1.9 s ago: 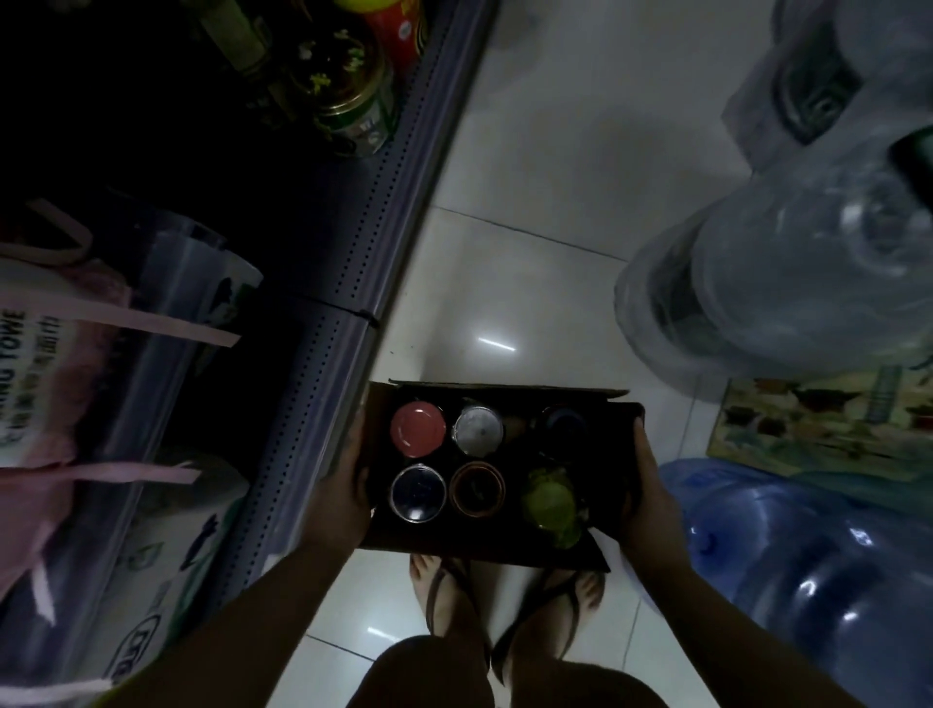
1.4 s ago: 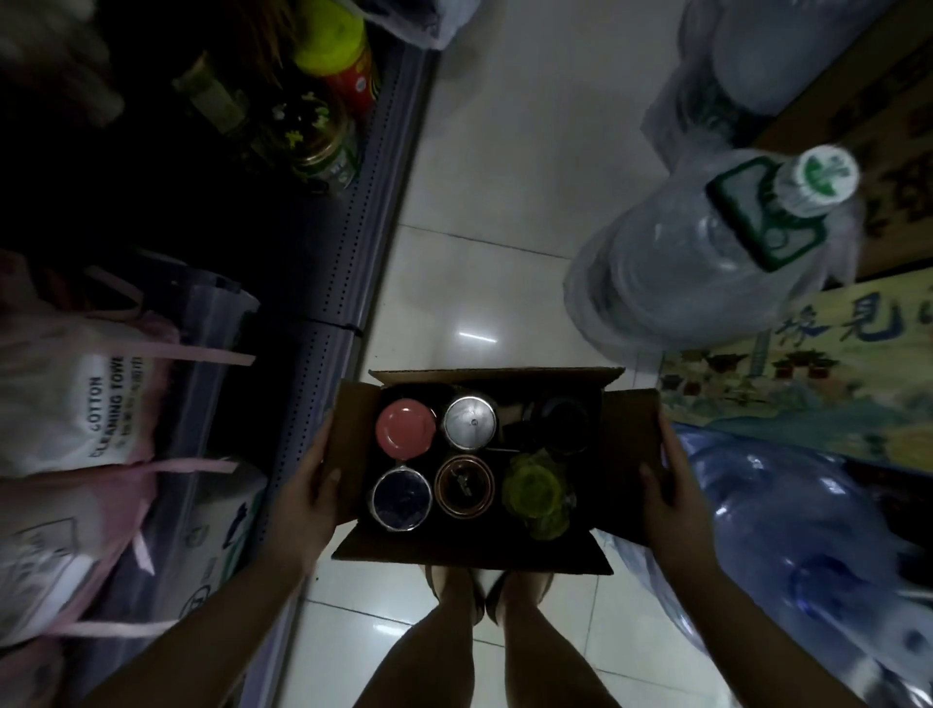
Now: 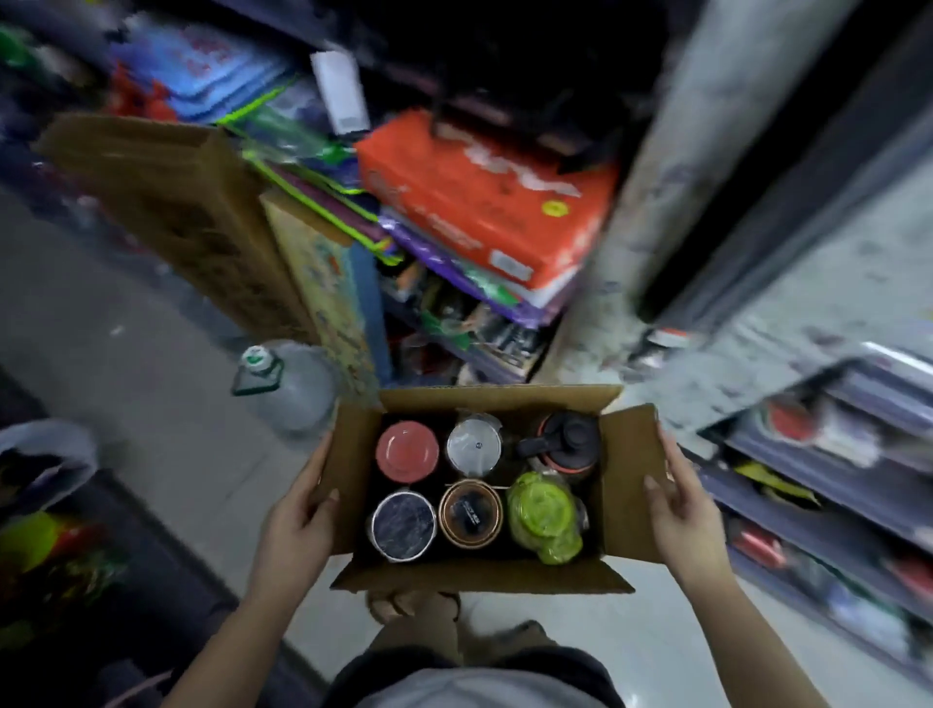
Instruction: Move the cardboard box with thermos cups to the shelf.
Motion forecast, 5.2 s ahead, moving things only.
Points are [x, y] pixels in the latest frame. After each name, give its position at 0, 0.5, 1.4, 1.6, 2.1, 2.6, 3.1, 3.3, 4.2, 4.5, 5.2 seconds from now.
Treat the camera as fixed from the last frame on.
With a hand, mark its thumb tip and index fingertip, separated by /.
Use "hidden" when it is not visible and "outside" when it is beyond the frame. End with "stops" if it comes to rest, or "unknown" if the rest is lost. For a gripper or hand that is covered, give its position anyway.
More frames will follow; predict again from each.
open cardboard box: [493, 489] [890, 690] outside outside outside outside outside outside outside outside outside
gold thermos: [471, 514] [852, 685] outside outside outside outside outside outside outside outside outside
green sports bottle: [545, 515] outside outside outside outside outside outside outside outside outside outside
clear glass bottle with silver lid: [474, 445] [888, 625] outside outside outside outside outside outside outside outside outside
clear bottle with black and orange lid: [566, 444] outside outside outside outside outside outside outside outside outside [722, 680]
dark navy thermos: [402, 526] [850, 641] outside outside outside outside outside outside outside outside outside
red vacuum thermos: [407, 451] [822, 557] outside outside outside outside outside outside outside outside outside
left hand: [334, 492]/[337, 432] [716, 505]/[780, 466] outside outside outside outside outside outside outside outside outside
right hand: [647, 482]/[655, 425] outside outside outside unknown

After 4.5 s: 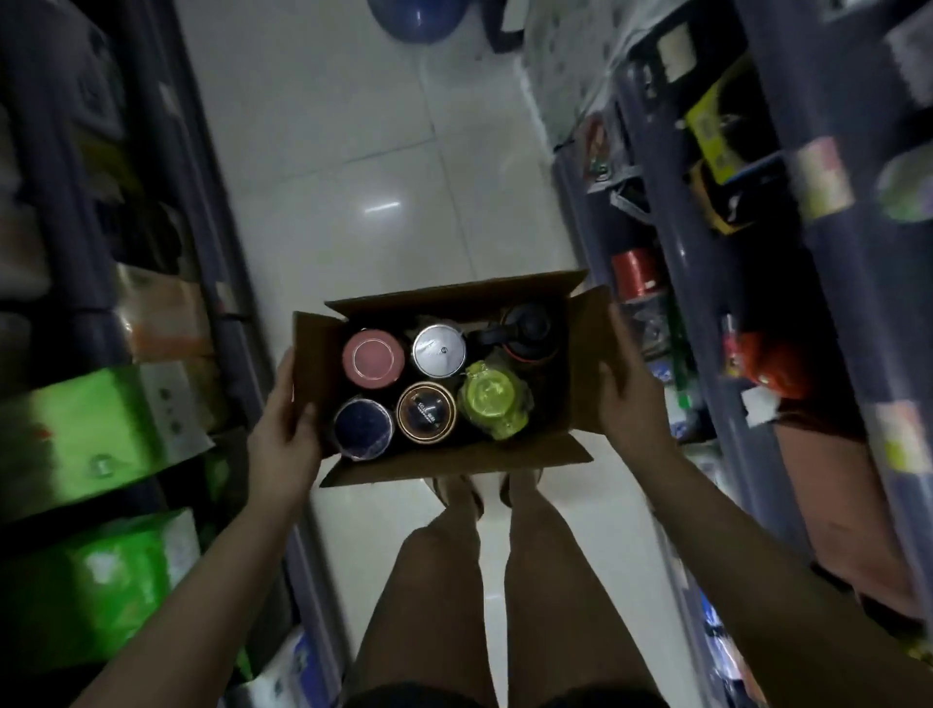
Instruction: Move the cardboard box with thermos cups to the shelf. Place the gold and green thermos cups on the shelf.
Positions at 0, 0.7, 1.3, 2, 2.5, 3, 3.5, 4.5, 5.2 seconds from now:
open cardboard box: [449, 380] [458, 351] [462, 359] [474, 347] stops
gold thermos: [426, 413] [447, 364] [452, 374] [452, 377] [458, 380] [446, 368] [456, 333] hidden hidden
green sports bottle: [494, 399] [481, 356] [485, 367] [485, 367] [485, 369] [501, 361] [579, 317] hidden hidden
clear glass bottle with silver lid: [439, 350] [449, 332] stops
clear bottle with black and orange lid: [526, 333] [493, 325] [490, 331] [487, 330] [487, 330] [487, 330] hidden hidden hidden
dark navy thermos: [362, 429] [416, 369] [421, 376] [417, 364] [417, 364] [417, 364] hidden hidden hidden
red vacuum thermos: [373, 358] [414, 342] [411, 350] [410, 349] [410, 349] [410, 349] hidden hidden hidden
left hand: [309, 409]/[289, 351] [378, 371]/[369, 339] [390, 376]/[372, 348] [440, 384]/[426, 360] [470, 400]/[457, 361] [467, 384]/[443, 343] [495, 368]/[448, 283] unknown
right hand: [608, 362]/[616, 309] [532, 335]/[534, 304] [527, 346]/[536, 313] [476, 382]/[493, 342] [477, 389]/[488, 351] [492, 384]/[506, 343] [556, 352]/[616, 281] unknown

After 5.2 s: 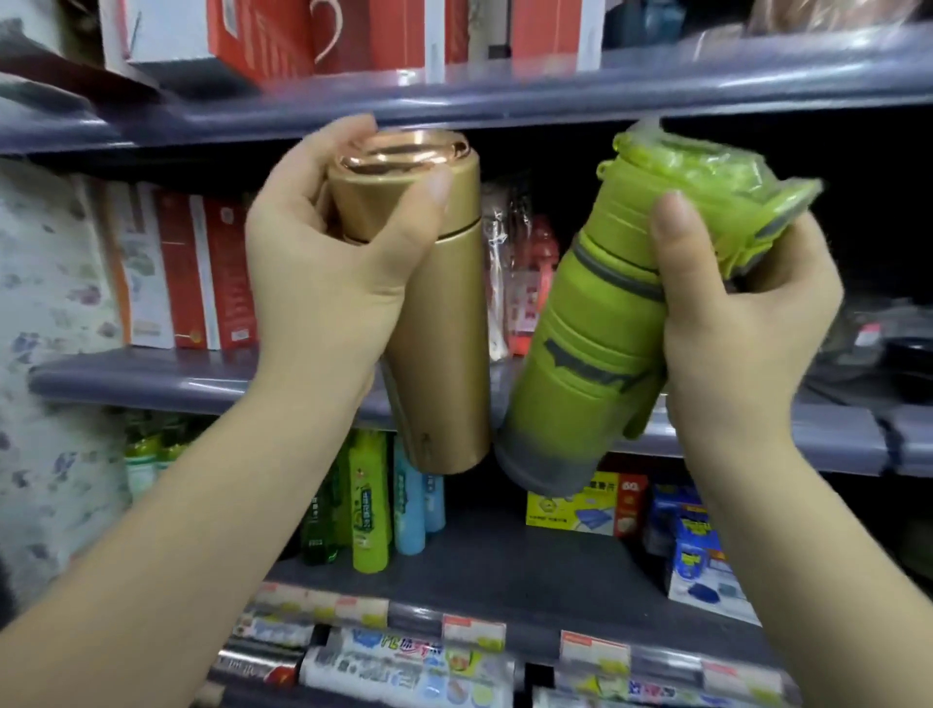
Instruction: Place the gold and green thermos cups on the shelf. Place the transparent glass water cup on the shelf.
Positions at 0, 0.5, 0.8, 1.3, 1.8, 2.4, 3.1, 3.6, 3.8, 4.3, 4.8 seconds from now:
gold thermos: [426, 299] [496, 232] [490, 268] [498, 275] [504, 279] [508, 278] stops
green sports bottle: [620, 314] [650, 232] [604, 258] [584, 269] [584, 272] [601, 268] [597, 266] [581, 294] stops
left hand: [439, 166]/[381, 130] [515, 164]/[450, 122] [485, 192]/[426, 165] [514, 175]/[462, 162] [536, 244]/[473, 191] [536, 306]/[473, 223] [535, 313]/[469, 240] [349, 528]/[321, 483] outside outside outside
right hand: [673, 197]/[695, 197] [672, 164]/[741, 140] [606, 190]/[663, 158] [571, 162]/[599, 178] [555, 223]/[606, 183] [560, 278]/[604, 259] [557, 289]/[605, 275] [405, 522]/[416, 452] outside/[267, 668] outside outside

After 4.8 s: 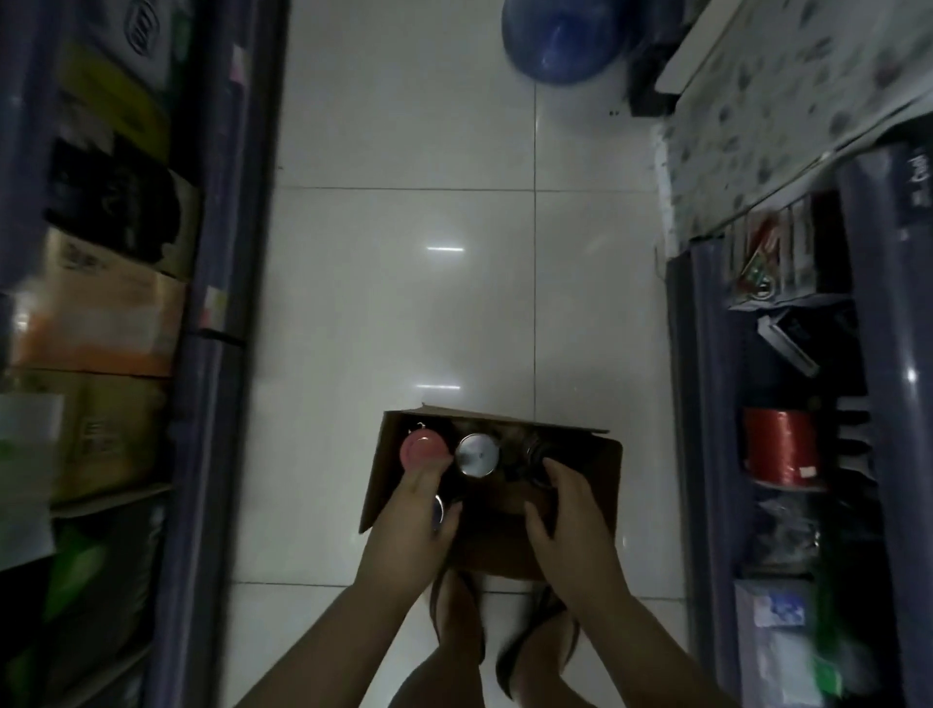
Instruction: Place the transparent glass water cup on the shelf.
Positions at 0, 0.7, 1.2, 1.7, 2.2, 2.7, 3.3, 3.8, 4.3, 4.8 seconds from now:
clear glass bottle with silver lid: [477, 455] [485, 454] [486, 475] hidden hidden hidden hidden hidden hidden hidden
clear bottle with black and orange lid: [534, 458] [537, 455] [565, 477] hidden hidden hidden hidden hidden hidden hidden
left hand: [462, 506]/[456, 457] [486, 477]/[479, 423] [498, 504]/[487, 431] unknown
right hand: [526, 503]/[542, 456] [518, 484]/[549, 433] [547, 506]/[569, 445] unknown

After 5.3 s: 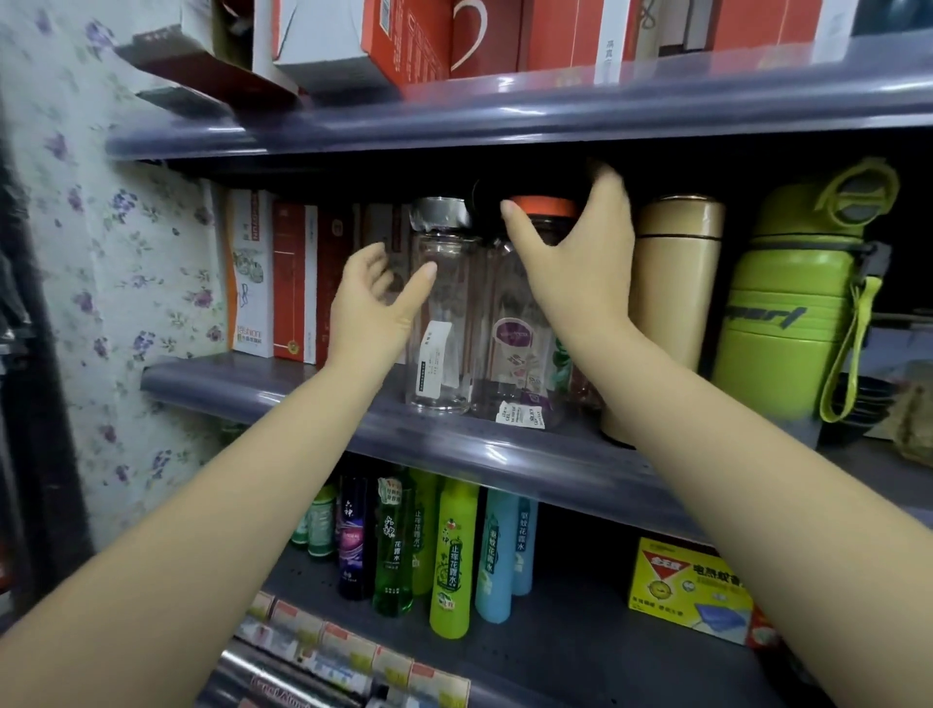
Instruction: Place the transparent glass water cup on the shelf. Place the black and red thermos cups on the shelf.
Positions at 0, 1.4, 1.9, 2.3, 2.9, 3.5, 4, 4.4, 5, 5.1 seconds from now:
left hand: [434, 270]/[386, 245] outside outside outside outside outside outside outside outside outside
right hand: [511, 198]/[578, 172] outside outside outside outside outside outside outside outside/[226, 684] outside/[250, 643]

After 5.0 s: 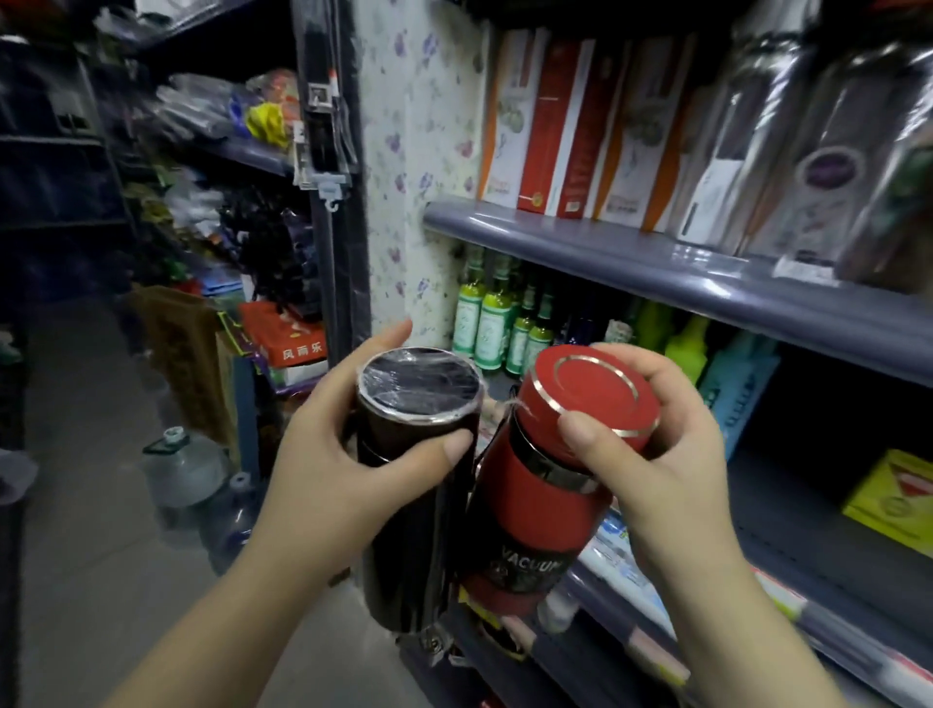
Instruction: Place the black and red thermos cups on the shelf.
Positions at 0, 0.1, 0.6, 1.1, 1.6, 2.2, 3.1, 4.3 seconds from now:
dark navy thermos: [413, 489] [440, 465] [531, 209] [568, 77] [566, 89] [547, 113] [547, 127] [543, 122]
red vacuum thermos: [551, 482] [575, 468] [669, 244] [685, 89] [649, 112] [621, 137] [615, 136] [608, 124]
left hand: [460, 452]/[418, 323] [480, 420]/[432, 291] [580, 138]/[541, 83] outside [597, 3]/outside [577, 26]/[568, 23] [556, 166]/[533, 127] [545, 158]/[511, 128]
right hand: [550, 447]/[581, 360] [576, 414]/[608, 334] [702, 95]/[760, 78] outside [633, 12]/outside outside/[671, 23] [578, 176]/[638, 165] [557, 166]/[632, 139]

